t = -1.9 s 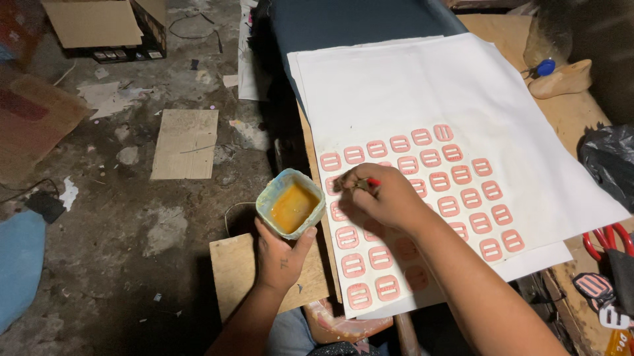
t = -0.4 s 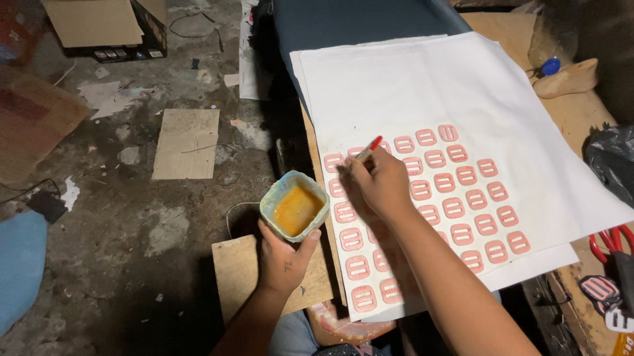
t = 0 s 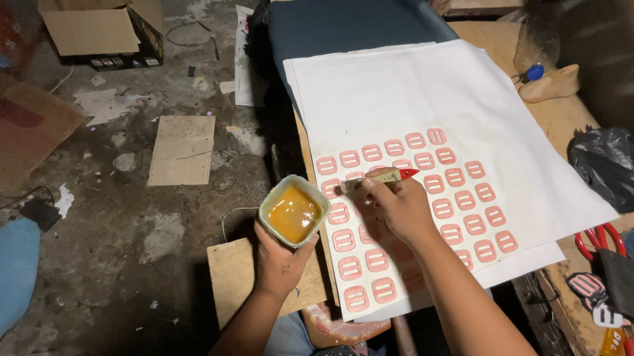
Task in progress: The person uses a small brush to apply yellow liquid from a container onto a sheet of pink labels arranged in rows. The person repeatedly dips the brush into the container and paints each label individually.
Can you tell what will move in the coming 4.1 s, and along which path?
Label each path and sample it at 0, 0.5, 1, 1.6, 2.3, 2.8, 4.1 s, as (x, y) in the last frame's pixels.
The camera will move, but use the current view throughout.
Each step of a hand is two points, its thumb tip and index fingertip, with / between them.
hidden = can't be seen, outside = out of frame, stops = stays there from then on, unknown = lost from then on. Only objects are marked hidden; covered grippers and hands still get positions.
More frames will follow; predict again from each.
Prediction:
small brush with red-tipped handle: (378, 179) (320, 203) (363, 147) (333, 145) (353, 143) (352, 143) (347, 165)
right hand: (364, 184)/(359, 186) (319, 218)/(311, 203) (351, 150)/(357, 153) (329, 155)/(326, 152) (346, 153)/(346, 152) (342, 147)/(344, 148) (344, 171)/(333, 170)

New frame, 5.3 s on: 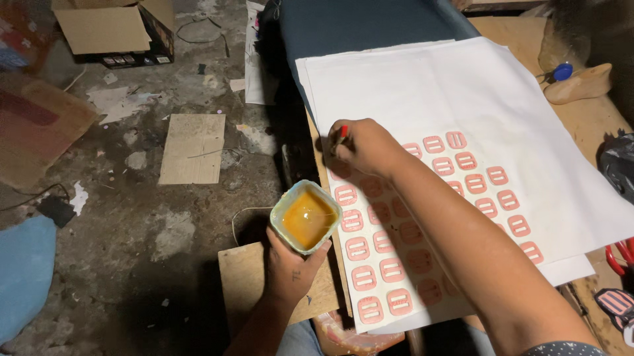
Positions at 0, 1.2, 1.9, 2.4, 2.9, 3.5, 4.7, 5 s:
small brush with red-tipped handle: (337, 142) (324, 159) (333, 139) (373, 138) (370, 141) (390, 133) (377, 129) (395, 137)
right hand: (334, 152)/(332, 143) (319, 169)/(329, 161) (323, 152)/(337, 147) (357, 149)/(369, 150) (357, 150)/(365, 153) (372, 142)/(376, 143) (365, 134)/(378, 138) (383, 142)/(395, 147)

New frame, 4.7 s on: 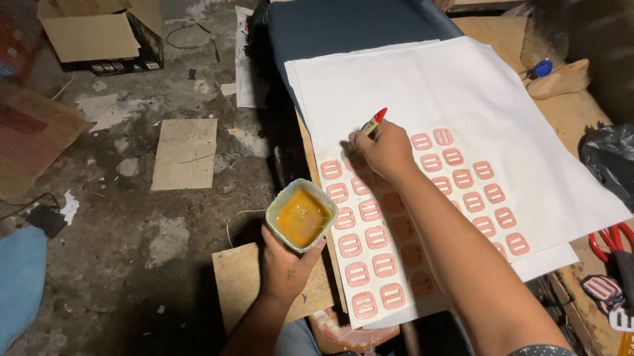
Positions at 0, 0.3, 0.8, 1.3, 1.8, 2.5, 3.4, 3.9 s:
small brush with red-tipped handle: (368, 129) (385, 136) (323, 197) (397, 151) (363, 166) (380, 142) (371, 150) (372, 149)
right hand: (356, 134)/(369, 137) (373, 141)/(386, 146) (315, 211)/(323, 197) (382, 161)/(382, 158) (360, 169)/(360, 169) (372, 148)/(372, 145) (363, 158)/(359, 152) (364, 156)/(363, 152)

